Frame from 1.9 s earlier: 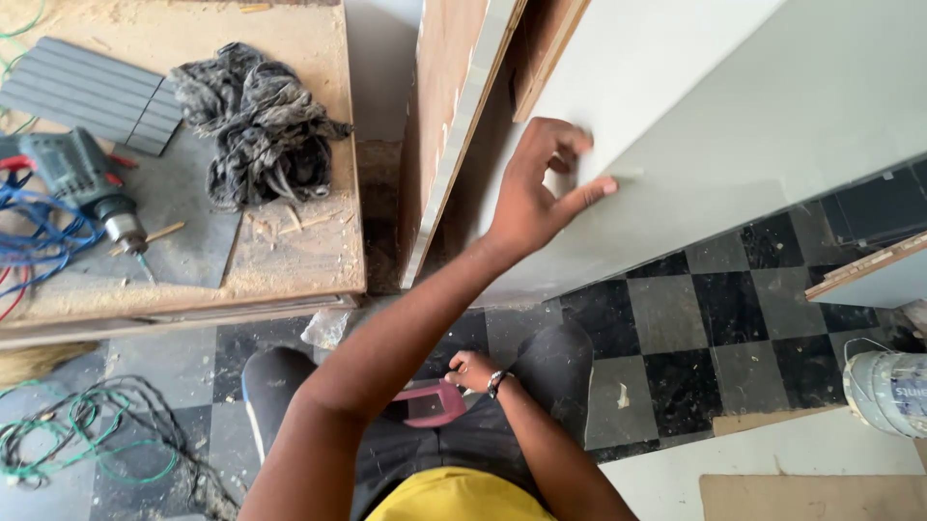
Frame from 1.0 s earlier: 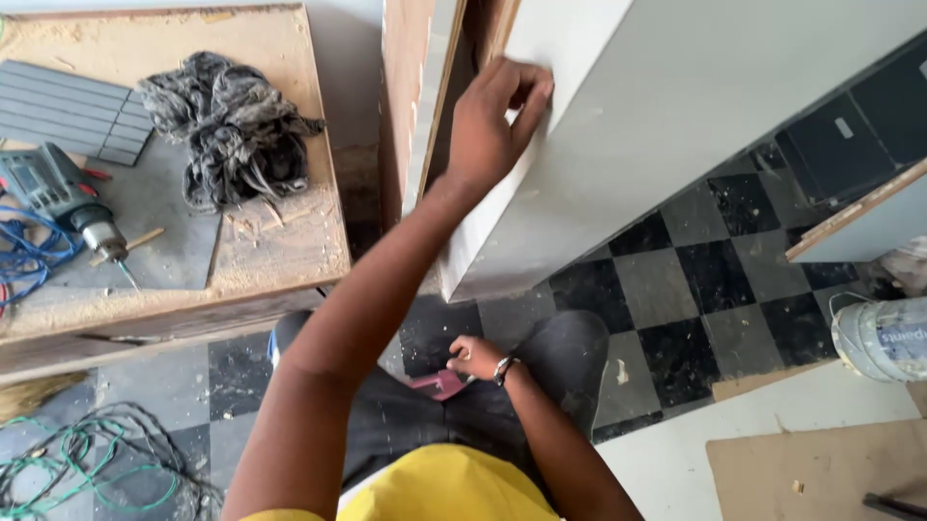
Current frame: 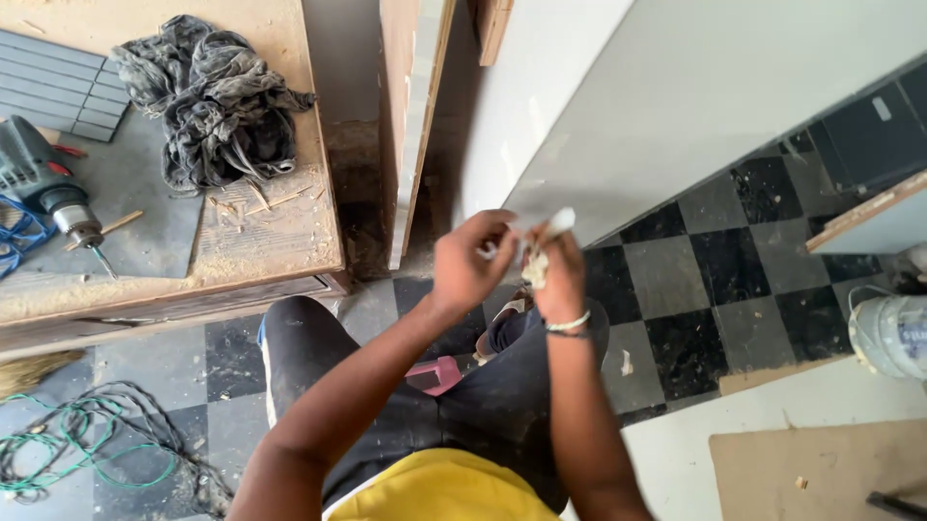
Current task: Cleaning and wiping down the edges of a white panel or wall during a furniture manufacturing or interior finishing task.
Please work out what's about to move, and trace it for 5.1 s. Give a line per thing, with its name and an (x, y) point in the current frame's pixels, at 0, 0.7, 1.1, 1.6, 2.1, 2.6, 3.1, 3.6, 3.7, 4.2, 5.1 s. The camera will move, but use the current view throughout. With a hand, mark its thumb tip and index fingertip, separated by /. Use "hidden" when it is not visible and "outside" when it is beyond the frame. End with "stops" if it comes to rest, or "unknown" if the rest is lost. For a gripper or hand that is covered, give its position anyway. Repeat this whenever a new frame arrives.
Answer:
crumpled wad of masking tape: (535, 268) (485, 317) (487, 309) (497, 308) (511, 297) (519, 312) (511, 300) (510, 301) (509, 299) (506, 297) (514, 299)
strip of masking tape: hidden (596, 163) (591, 156) (580, 159) (563, 158) (553, 270) hidden hidden hidden hidden hidden
strip of masking tape: hidden hidden hidden hidden hidden hidden (568, 185) (568, 185) (568, 185) (568, 185) (531, 193)
left hand: (518, 233)/(513, 217) (606, 171)/(575, 120) (579, 131)/(576, 126) (570, 173)/(558, 171) (546, 233)/(520, 197) (533, 275)/(531, 264) (478, 269)/(474, 262) (568, 200)/(534, 141) (570, 198)/(537, 138) (541, 161)/(534, 146) (516, 233)/(510, 225)
right hand: (544, 235)/(541, 228) (485, 304)/(471, 302) (486, 285)/(475, 296) (503, 273)/(487, 293) (526, 275)/(502, 275) (535, 273)/(509, 271) (507, 278)/(502, 273) (505, 278)/(496, 272) (503, 277)/(495, 272) (500, 277)/(492, 272) (507, 274)/(501, 270)

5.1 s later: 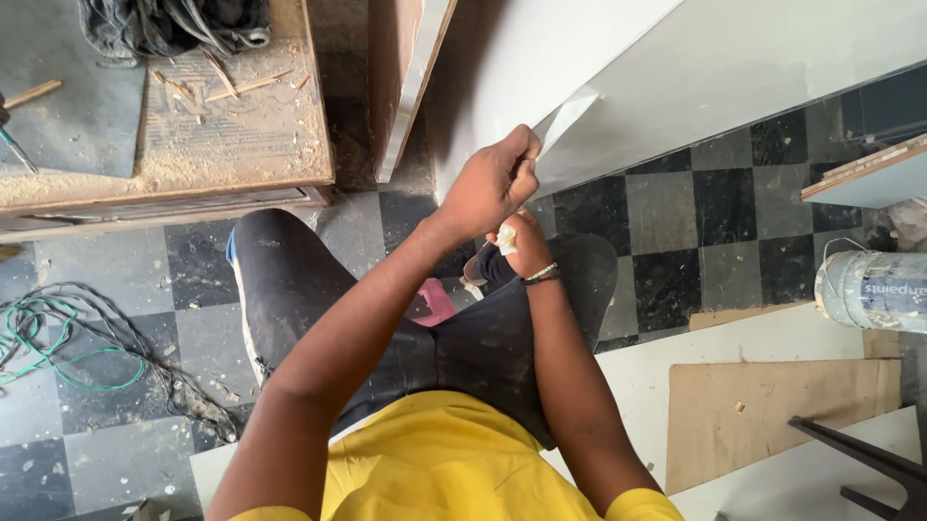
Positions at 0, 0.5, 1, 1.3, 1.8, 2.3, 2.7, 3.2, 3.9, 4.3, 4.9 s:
crumpled wad of masking tape: (505, 239) (508, 247) (488, 245) (508, 225) (499, 224) (496, 218) (493, 218) (495, 223) (493, 219) (490, 215) (502, 207)
strip of masking tape: hidden hidden hidden hidden (508, 157) (488, 150) (507, 144) (516, 197) hidden hidden hidden
left hand: (532, 168)/(526, 157) (480, 276)/(477, 269) (448, 218)/(452, 215) (491, 161)/(466, 131) (513, 163)/(485, 129) (481, 126)/(478, 122) (503, 151)/(493, 151) (481, 221)/(482, 221) (479, 143)/(479, 115) (489, 135)/(489, 126) (483, 178)/(480, 180)
right hand: (502, 211)/(495, 206) (512, 229)/(489, 212) (486, 224)/(476, 219) (514, 204)/(506, 208) (507, 200)/(497, 205) (506, 195)/(493, 198) (517, 185)/(488, 198) (500, 201)/(492, 197) (497, 201)/(488, 188) (494, 196)/(483, 182) (507, 181)/(501, 166)

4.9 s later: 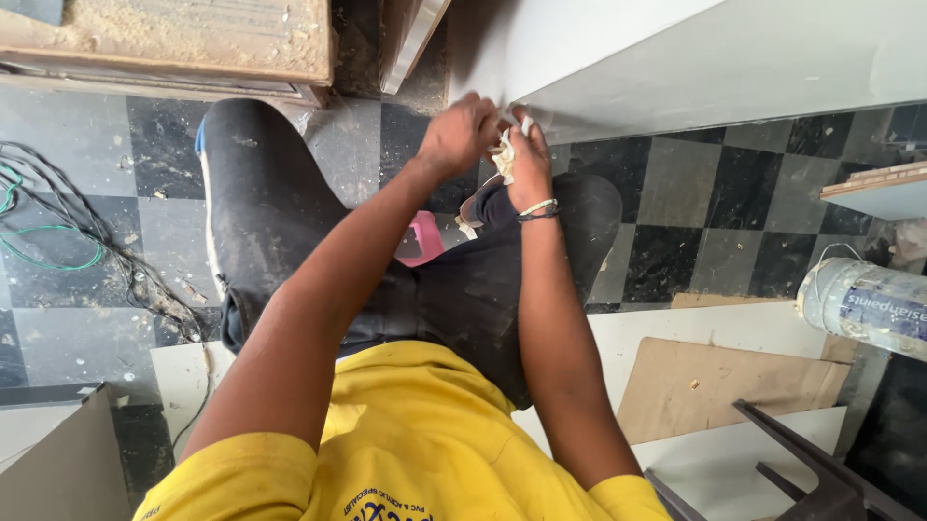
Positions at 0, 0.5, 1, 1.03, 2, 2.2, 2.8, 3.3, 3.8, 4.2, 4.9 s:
crumpled wad of masking tape: (504, 156) (514, 169) (514, 172) (514, 171) (520, 158) (522, 161) (521, 161) (525, 158) (515, 184) (522, 189) (520, 174)
left hand: (489, 118)/(485, 120) (499, 120)/(487, 102) (510, 145)/(509, 138) (513, 154)/(513, 145) (508, 67)/(515, 32) (519, 65)/(522, 50) (520, 62)/(522, 36) (529, 67)/(530, 50) (502, 178)/(502, 167) (508, 115)/(480, 93) (517, 159)/(521, 153)
right hand: (516, 127)/(512, 106) (528, 133)/(512, 135) (527, 127)/(517, 113) (525, 127)/(513, 116) (528, 127)/(534, 108) (529, 127)/(535, 106) (526, 129)/(528, 106) (530, 127)/(530, 108) (511, 156)/(503, 142) (525, 161)/(518, 146) (522, 151)/(516, 133)

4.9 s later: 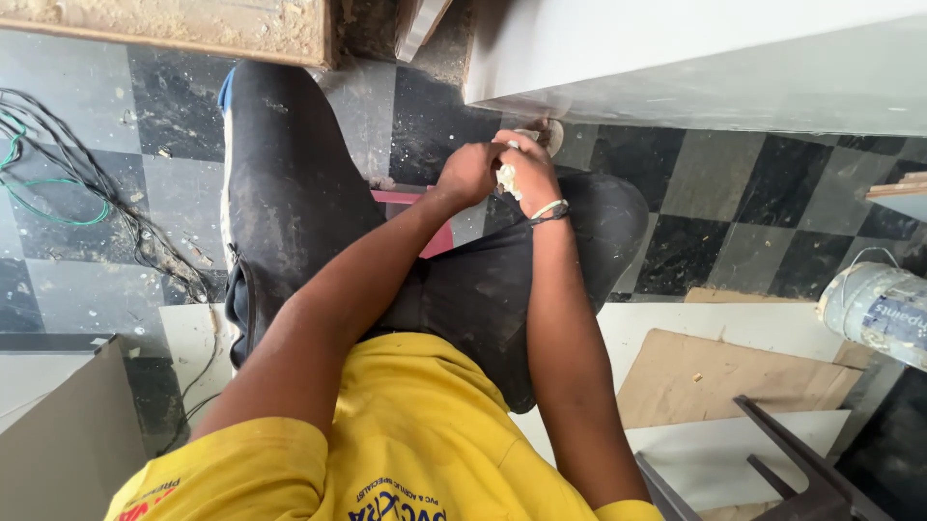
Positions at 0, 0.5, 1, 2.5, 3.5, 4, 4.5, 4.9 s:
crumpled wad of masking tape: (505, 177) (511, 129) (518, 123) (500, 125) (501, 135) (519, 145) (508, 172) (507, 173)
left hand: (501, 161)/(506, 155) (504, 109)/(507, 125) (514, 106)/(489, 121) (502, 39)/(502, 31) (479, 95)/(482, 81) (492, 156)/(495, 146) (494, 184)/(485, 182) (496, 197)/(492, 191)
right hand: (506, 153)/(501, 135) (522, 104)/(518, 98) (540, 96)/(532, 100) (510, 104)/(509, 96) (511, 112)/(509, 104) (526, 125)/(521, 116) (504, 160)/(493, 149) (513, 155)/(505, 153)

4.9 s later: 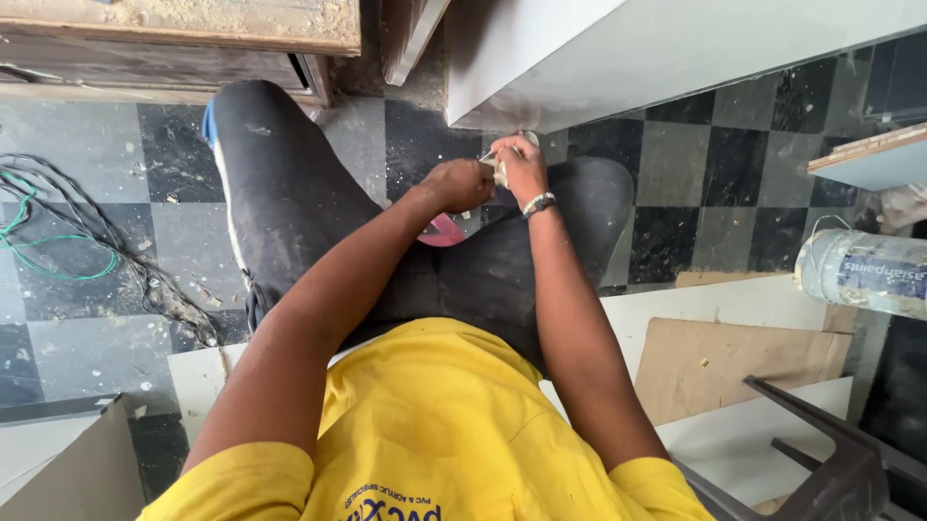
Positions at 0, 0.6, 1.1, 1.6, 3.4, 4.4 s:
crumpled wad of masking tape: (498, 169) (504, 153) (503, 160) (500, 144) (488, 186) (534, 193)
pink plastic stool: (440, 232) (440, 232) (440, 232) (284, 254) hidden (281, 250)
left hand: (489, 193)/(485, 188) (477, 190)/(467, 161) (250, 169)/(228, 154) (278, 279)/(256, 299) unknown
right hand: (502, 151)/(494, 150) (495, 152)/(491, 144) (496, 149)/(480, 140) (492, 139)/(476, 140) (488, 180)/(473, 165) (534, 197)/(527, 192)

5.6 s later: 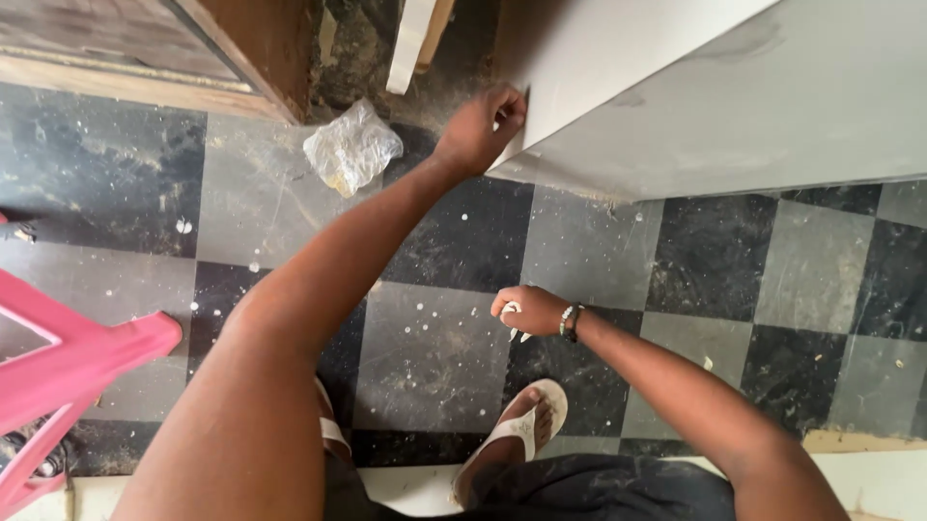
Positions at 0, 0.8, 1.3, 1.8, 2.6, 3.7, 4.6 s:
crumpled wad of masking tape: (513, 317) (525, 212) (520, 270) (508, 259) (509, 276) (533, 222) (525, 217)
left hand: (519, 119)/(517, 111) (513, 180)/(500, 181) (501, 229)/(495, 239) (498, 234)/(491, 235) (523, 151)/(514, 155) (524, 201)/(517, 204) (484, 161)/(501, 145)
right hand: (503, 313)/(495, 312) (529, 173)/(515, 174) (515, 249)/(512, 251) (499, 246)/(508, 210) (500, 261)/(500, 262) (528, 226)/(529, 184) (522, 218)/(522, 205)

